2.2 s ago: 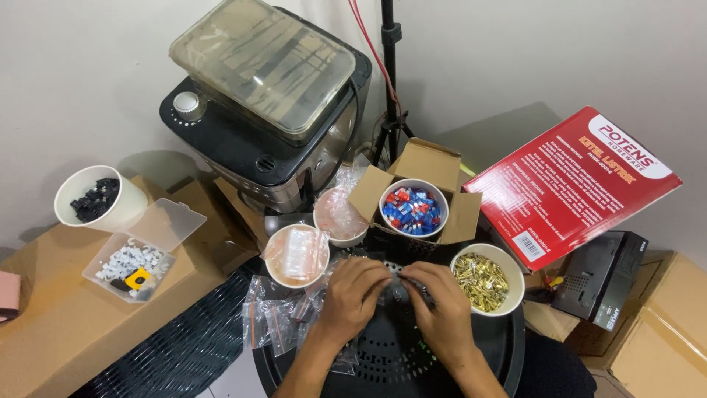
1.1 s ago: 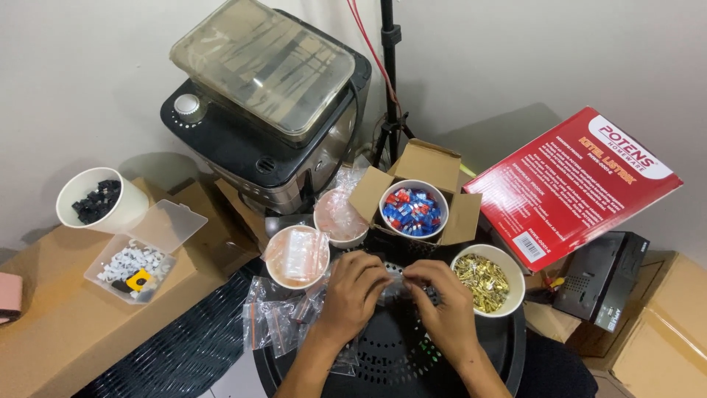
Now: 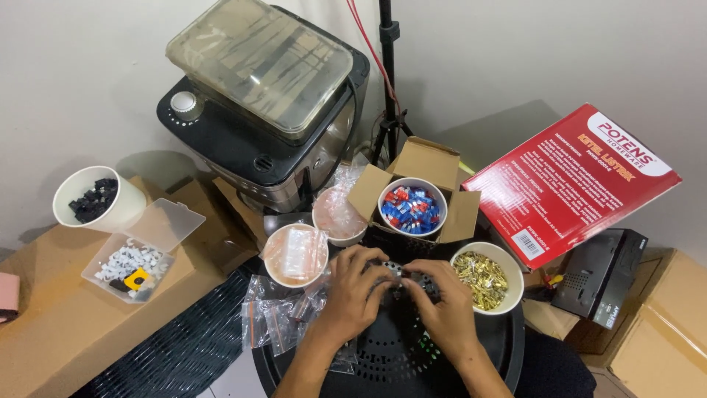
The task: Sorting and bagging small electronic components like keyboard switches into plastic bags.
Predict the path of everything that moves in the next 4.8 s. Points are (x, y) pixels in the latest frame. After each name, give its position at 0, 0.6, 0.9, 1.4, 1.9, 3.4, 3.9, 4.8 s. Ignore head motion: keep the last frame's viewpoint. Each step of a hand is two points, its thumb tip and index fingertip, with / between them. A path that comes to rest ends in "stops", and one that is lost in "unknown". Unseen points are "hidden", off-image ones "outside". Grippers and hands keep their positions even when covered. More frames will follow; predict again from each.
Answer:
small clear zip bag: (394, 283) (390, 282) (388, 279) (381, 271) (384, 275) (393, 282) stops
left hand: (388, 281)/(393, 278) (385, 274)/(387, 273) (383, 273)/(386, 270) (369, 265)/(370, 262) (373, 267)/(376, 263) (394, 282)/(391, 276) (393, 284)/(391, 280) (389, 280)/(390, 280)
right hand: (403, 281)/(405, 268) (399, 285)/(398, 267) (393, 289)/(391, 271) (403, 302)/(392, 293) (392, 291)/(393, 274) (405, 282)/(403, 270) (406, 282)/(401, 273) (401, 285)/(394, 267)

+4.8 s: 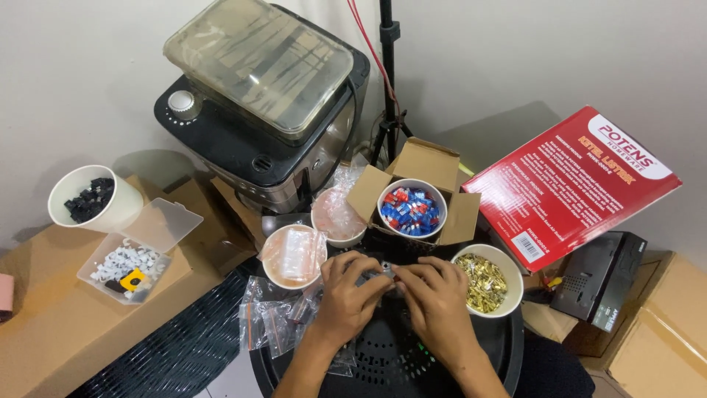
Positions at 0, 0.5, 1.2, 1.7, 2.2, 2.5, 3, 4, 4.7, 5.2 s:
left hand: (388, 281)/(390, 281) (382, 271)/(380, 270) (382, 272)/(381, 271) (371, 272)/(381, 267) (378, 280)/(388, 270) (376, 281)/(394, 276) (377, 282)/(397, 278) (380, 284)/(395, 278) (380, 274)/(385, 270) (381, 275)/(383, 271)
right hand: (400, 287)/(393, 268) (410, 313)/(412, 298) (413, 312)/(398, 301) (408, 310)/(392, 299) (401, 304)/(395, 290) (407, 294)/(403, 277) (409, 292)/(406, 267) (408, 290)/(407, 279) (422, 286)/(416, 272) (407, 308)/(403, 291)

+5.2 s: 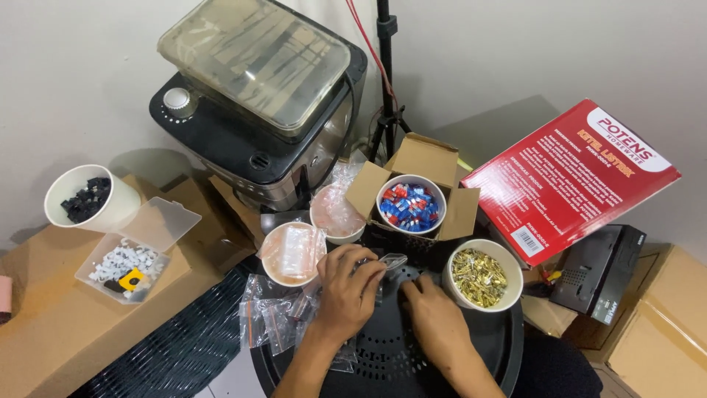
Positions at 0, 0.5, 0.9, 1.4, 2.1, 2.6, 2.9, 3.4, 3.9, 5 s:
small clear zip bag: (388, 272) (388, 271) (400, 277) (394, 274) (393, 274) (394, 275) (394, 274) (394, 274) (396, 278) (401, 281)
red-stem keyboard switch: hidden hidden (431, 272) (404, 280) (404, 281) (405, 281) (404, 278) hidden hidden hidden
left hand: (381, 272)/(383, 268) (376, 270)/(382, 264) (381, 281)/(393, 276) (380, 279)/(393, 278) (385, 278)/(395, 274) (387, 281)/(397, 275) (390, 283)/(398, 281) (389, 283)/(398, 279) (392, 284)/(396, 280) (403, 292)/(403, 268)
right hand: (407, 304)/(403, 288) (419, 283)/(422, 266) (434, 277)/(434, 261) (413, 287)/(403, 269) (408, 290)/(399, 271) (410, 287)/(403, 275) (419, 286)/(408, 274) (413, 290)/(401, 269) (403, 293)/(403, 278) (414, 285)/(407, 270)

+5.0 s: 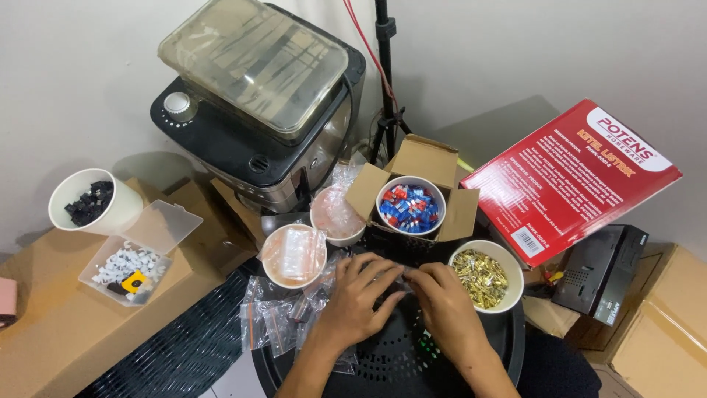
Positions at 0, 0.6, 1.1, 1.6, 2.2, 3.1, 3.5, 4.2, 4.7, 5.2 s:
small clear zip bag: (400, 282) (402, 279) (401, 277) (402, 277) (401, 276) (385, 270) (385, 272) (397, 280) stops
left hand: (402, 292)/(402, 269) (399, 285)/(399, 271) (395, 286)/(401, 280) (397, 283)/(397, 273) (395, 283)/(397, 272) (378, 269)/(379, 254) (372, 266)/(374, 258) (390, 285)/(395, 279) (377, 274)/(384, 268) (385, 276)/(386, 272)
right hand: (413, 285)/(406, 270) (419, 284)/(407, 261) (411, 286)/(405, 270) (408, 289)/(404, 274) (406, 285)/(404, 271) (409, 285)/(409, 270) (408, 285)/(408, 270) (408, 285)/(408, 274) (419, 291)/(413, 272) (429, 312)/(417, 283)

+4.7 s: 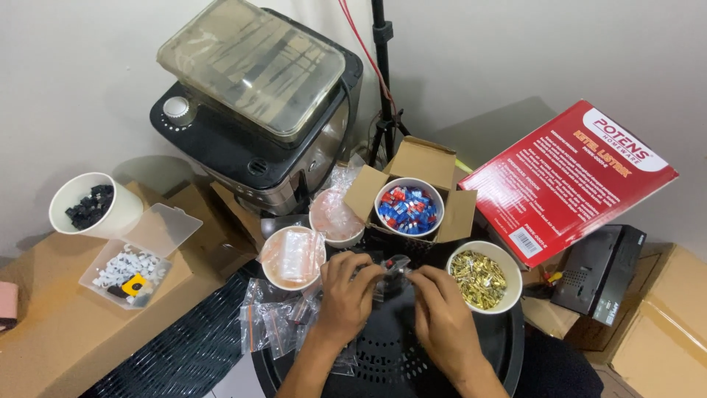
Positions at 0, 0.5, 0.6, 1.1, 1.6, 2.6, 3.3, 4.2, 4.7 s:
small clear zip bag: (392, 274) (396, 276) (395, 274) (395, 278) (395, 283) (393, 287) stops
left hand: (376, 275)/(382, 270) (383, 278)/(384, 273) (383, 278)/(384, 273) (381, 283)/(387, 276) (390, 289)/(394, 282) (388, 283)/(388, 280) (386, 281)/(387, 278) (391, 294)/(387, 264) (388, 286)/(391, 282)
right hand: (417, 292)/(411, 274) (428, 314)/(416, 285) (426, 314)/(413, 296) (403, 292)/(404, 279) (406, 284)/(407, 273) (398, 292)/(400, 279) (404, 290)/(404, 284) (405, 292)/(399, 282) (391, 303)/(389, 284)

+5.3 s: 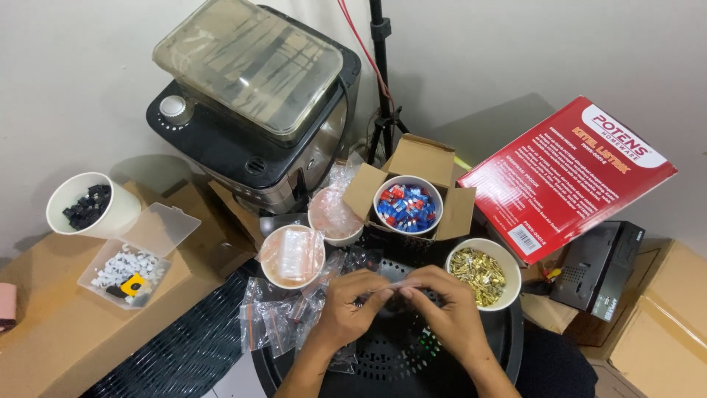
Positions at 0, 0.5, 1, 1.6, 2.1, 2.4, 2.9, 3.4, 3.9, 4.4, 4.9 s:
small clear zip bag: (394, 292) (394, 293) (395, 294) (394, 293) (394, 292) (394, 291) (390, 280) (391, 276) (392, 273) stops
left hand: (391, 291)/(399, 291) (390, 291)/(396, 294) (390, 292)/(398, 294) (391, 290)/(398, 292) (391, 286)/(395, 290) (389, 283)/(391, 284) (385, 275)/(384, 278) (390, 276)/(391, 279) (391, 276)/(391, 277) (390, 271)/(388, 270) (390, 271)/(390, 268)
right hand: (402, 290)/(396, 286) (401, 291)/(395, 288) (400, 292)/(395, 287) (398, 290)/(393, 291) (397, 288)/(396, 285) (399, 289)/(398, 288) (396, 280)/(388, 271) stops

